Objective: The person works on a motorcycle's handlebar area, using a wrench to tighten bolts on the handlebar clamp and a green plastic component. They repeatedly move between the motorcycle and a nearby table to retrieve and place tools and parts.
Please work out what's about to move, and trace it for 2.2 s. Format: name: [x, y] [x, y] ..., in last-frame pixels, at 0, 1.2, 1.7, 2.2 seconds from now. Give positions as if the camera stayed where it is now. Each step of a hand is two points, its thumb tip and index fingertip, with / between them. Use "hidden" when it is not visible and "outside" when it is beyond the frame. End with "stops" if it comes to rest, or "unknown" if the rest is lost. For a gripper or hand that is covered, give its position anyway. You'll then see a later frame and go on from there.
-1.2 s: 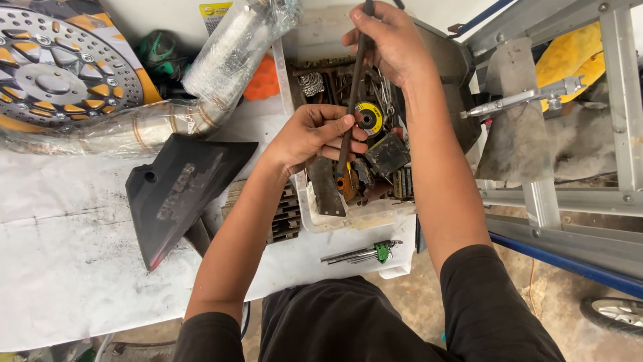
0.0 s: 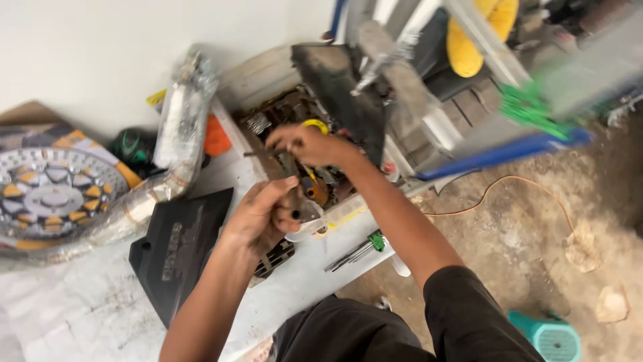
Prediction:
dark metal T-handle socket wrench: [285, 181] outside outside outside
left hand: [293, 180]/[293, 199] outside outside outside
right hand: [289, 145]/[265, 145] outside outside outside

